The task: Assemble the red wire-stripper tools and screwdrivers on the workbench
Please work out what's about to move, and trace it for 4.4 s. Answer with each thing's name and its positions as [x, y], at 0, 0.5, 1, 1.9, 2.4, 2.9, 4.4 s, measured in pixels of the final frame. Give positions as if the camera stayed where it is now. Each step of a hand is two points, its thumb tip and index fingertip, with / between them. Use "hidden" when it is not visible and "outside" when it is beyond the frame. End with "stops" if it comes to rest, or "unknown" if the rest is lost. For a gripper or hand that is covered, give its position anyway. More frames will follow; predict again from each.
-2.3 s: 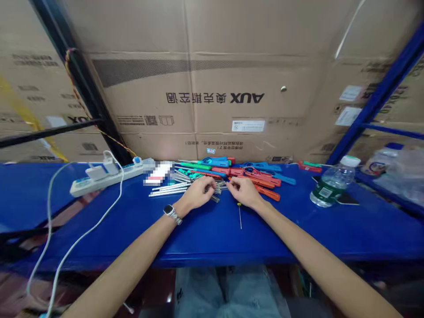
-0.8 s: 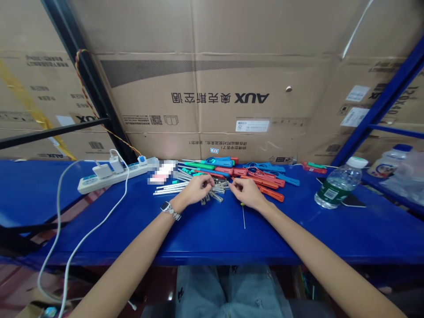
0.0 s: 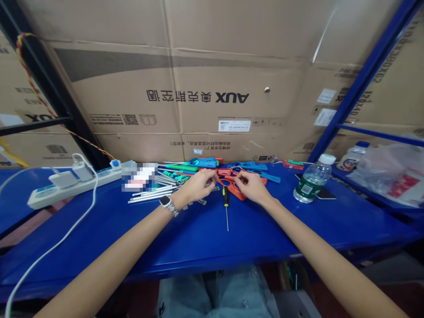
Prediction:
red plastic tool casing: hidden [237, 189] [234, 186] [211, 184] [211, 183] [210, 173] [198, 173]
left hand: [213, 183]/[217, 185] [229, 178]/[233, 177] [221, 173]/[219, 162] [198, 183]/[199, 178] [198, 183]/[198, 178] [194, 165]/[191, 162] [184, 176]/[187, 175]
right hand: [235, 179]/[237, 185] [242, 184]/[239, 181] [230, 179]/[226, 173] [213, 181]/[210, 179] [217, 174]/[213, 180] [219, 175]/[217, 179] [204, 175]/[206, 177]

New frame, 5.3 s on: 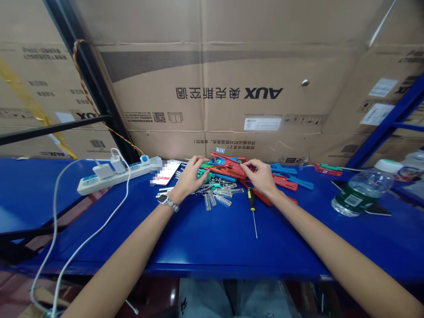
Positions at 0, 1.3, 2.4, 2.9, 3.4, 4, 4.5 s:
red plastic tool casing: [229, 167] [219, 221] stops
small metal part with thin wire: hidden hidden hidden hidden hidden [200, 178] [208, 159]
left hand: [209, 169]/[212, 161] [218, 197]/[218, 195] [196, 196]/[199, 193] [200, 184]/[200, 185] [201, 184]/[202, 184] [202, 177]/[203, 174] [209, 162]/[210, 160]
right hand: [241, 163]/[242, 169] [237, 191]/[235, 190] [225, 194]/[226, 193] [226, 188]/[225, 185] [216, 176]/[215, 176] [222, 171]/[216, 172] [220, 178]/[220, 167]

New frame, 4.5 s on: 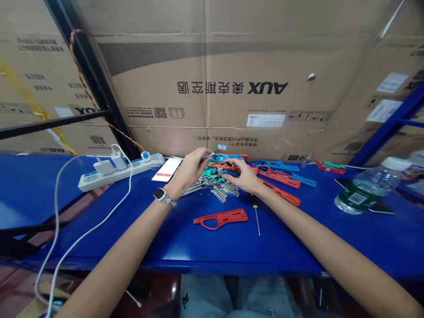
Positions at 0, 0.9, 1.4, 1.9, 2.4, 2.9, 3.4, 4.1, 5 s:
red plastic tool casing: [221, 218] [221, 218] [221, 218] [221, 218] [221, 218] [221, 218] [221, 218] [226, 208] [221, 208]
small metal part with thin wire: [211, 156] [211, 163] [214, 171] [221, 179] [220, 182] [222, 185] [217, 196] [223, 196] [221, 202]
left hand: [211, 159]/[213, 157] [214, 164]/[220, 156] [219, 172]/[223, 167] [222, 182]/[227, 178] [225, 185]/[224, 184] [217, 187]/[220, 184] [210, 201]/[213, 200] [223, 210]/[221, 211] [219, 210]/[217, 205]
right hand: [222, 175]/[222, 164] [224, 184]/[222, 176] [232, 175]/[233, 171] [229, 178]/[228, 182] [228, 183]/[225, 186] [228, 190]/[225, 186] [222, 204]/[222, 198] [222, 201]/[223, 196] [227, 208]/[224, 205]

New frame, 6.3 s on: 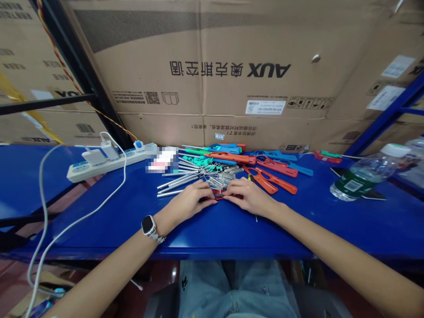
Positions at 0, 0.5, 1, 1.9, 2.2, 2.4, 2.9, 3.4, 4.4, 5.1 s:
red plastic tool casing: [219, 196] [219, 196] [221, 194] [226, 193] [227, 196] [228, 196] [227, 195] [226, 195] [221, 194] [219, 194]
small metal part with thin wire: [219, 193] [219, 193] [221, 192] [219, 190] [223, 191] [225, 186] [227, 190] [227, 193] [221, 191] [218, 190]
left hand: [217, 201]/[214, 203] [217, 202]/[214, 204] [219, 201]/[223, 198] [219, 199]/[225, 198] [220, 195]/[222, 190] [226, 191]/[223, 185] [227, 202]/[225, 189] [227, 200]/[221, 193] [213, 190]/[214, 192] [212, 189]/[213, 191]
right hand: [224, 197]/[224, 200] [225, 198]/[224, 202] [228, 200]/[223, 202] [229, 188]/[229, 187] [231, 191]/[230, 188] [231, 190]/[230, 186] [234, 194]/[230, 192] [233, 197]/[229, 195] [231, 192]/[229, 189] [224, 189]/[222, 191]

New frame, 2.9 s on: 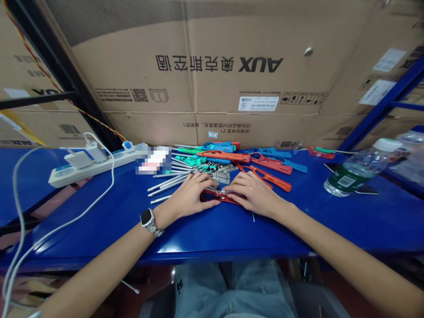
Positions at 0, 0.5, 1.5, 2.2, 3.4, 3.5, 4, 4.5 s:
red plastic tool casing: [220, 196] [220, 196] [214, 195] [212, 195] [214, 195] [214, 196] [214, 196] [210, 194]
small metal part with thin wire: [221, 191] [221, 194] [214, 191] [212, 191] stops
left hand: [220, 203]/[219, 189] [221, 201]/[215, 194] [206, 190]/[208, 193] [206, 190]/[207, 192] [197, 194]/[206, 191] [198, 194]/[206, 191] [196, 197]/[209, 191] [196, 195]/[207, 188]
right hand: [228, 195]/[224, 192] [227, 198]/[223, 195] [224, 192]/[223, 189] [217, 190]/[215, 192] [216, 190]/[216, 195] [216, 190]/[216, 195] [216, 191]/[217, 195] [216, 201]/[215, 195]

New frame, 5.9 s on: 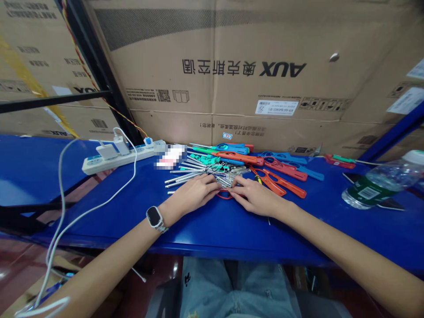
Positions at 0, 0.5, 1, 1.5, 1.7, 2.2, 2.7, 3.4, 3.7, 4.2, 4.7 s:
small metal part with thin wire: [224, 189] [224, 189] [224, 189] [224, 189] [222, 189] [221, 190] [218, 189] [212, 191] [215, 192] [216, 191] [221, 187]
left hand: [219, 190]/[222, 189] [225, 188]/[225, 190] [225, 189]/[223, 193] [213, 192]/[220, 188] [209, 191]/[213, 192] [210, 190]/[212, 195] [211, 188]/[217, 190] [214, 192]/[218, 191] [214, 194]/[219, 197] [214, 193]/[217, 198] [217, 190]/[214, 195]
right hand: [232, 194]/[228, 197] [232, 188]/[233, 193] [232, 189]/[232, 194] [232, 201]/[230, 197] [231, 200]/[229, 195] [231, 203]/[230, 195] [225, 192]/[223, 188] [221, 192]/[218, 194] [224, 193]/[216, 194] [220, 194]/[217, 196] [226, 184]/[221, 185]

